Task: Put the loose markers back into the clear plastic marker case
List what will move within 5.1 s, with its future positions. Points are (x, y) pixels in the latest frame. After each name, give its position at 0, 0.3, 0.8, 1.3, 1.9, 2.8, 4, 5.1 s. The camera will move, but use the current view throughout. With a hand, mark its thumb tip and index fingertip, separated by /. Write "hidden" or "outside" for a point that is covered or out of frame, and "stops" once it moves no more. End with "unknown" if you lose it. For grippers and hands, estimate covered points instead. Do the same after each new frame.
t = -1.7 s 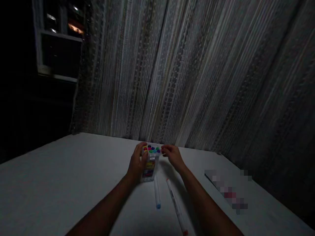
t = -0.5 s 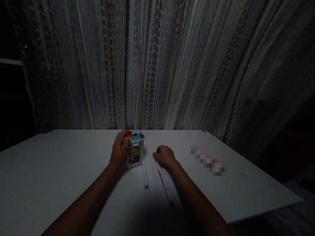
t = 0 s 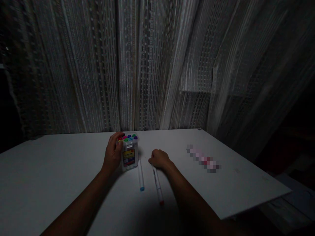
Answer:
white marker with orange cap: (158, 186) (158, 186) (158, 186) (158, 186) (158, 186) (158, 186) (147, 182) (146, 175)
right hand: (151, 160)/(152, 158) (150, 159)/(152, 158) (150, 159)/(152, 159) (149, 159)/(152, 159) (149, 158)/(152, 159) (149, 158)/(152, 159) (150, 156)/(149, 158) (145, 160)/(144, 155)

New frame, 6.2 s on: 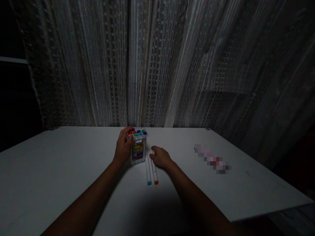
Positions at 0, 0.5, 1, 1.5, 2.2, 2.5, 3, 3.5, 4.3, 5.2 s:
white marker with orange cap: (154, 168) (154, 167) (153, 165) (153, 165) (156, 165) (157, 163) (161, 160) (161, 160) (159, 160) (158, 161)
right hand: (151, 154)/(151, 148) (151, 155)/(150, 148) (150, 154)/(150, 148) (149, 156)/(149, 148) (152, 154)/(152, 148) (153, 155)/(155, 149) (159, 153)/(160, 150) (158, 151)/(158, 150) (160, 149)/(162, 147) (155, 154)/(159, 154)

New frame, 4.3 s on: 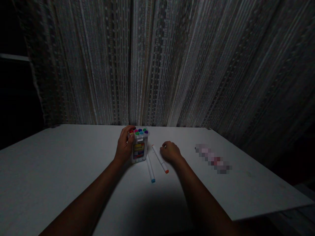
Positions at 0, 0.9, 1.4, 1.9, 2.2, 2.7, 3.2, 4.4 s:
white marker with orange cap: (160, 159) (158, 159) (157, 162) (171, 158) (172, 158) (159, 163) (168, 156) (173, 161)
right hand: (161, 148)/(163, 147) (156, 153)/(160, 153) (153, 156)/(156, 154) (166, 146)/(170, 147) (168, 146)/(172, 147) (155, 155)/(159, 153) (166, 150)/(169, 148) (168, 153)/(170, 149)

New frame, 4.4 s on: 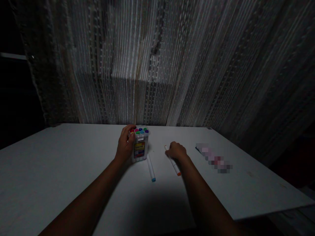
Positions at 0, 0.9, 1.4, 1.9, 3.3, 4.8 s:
white marker with orange cap: (173, 161) (165, 163) (162, 162) (158, 162) stops
right hand: (168, 153)/(170, 149) (163, 150)/(166, 149) (162, 150)/(162, 150) (159, 151)/(160, 151) stops

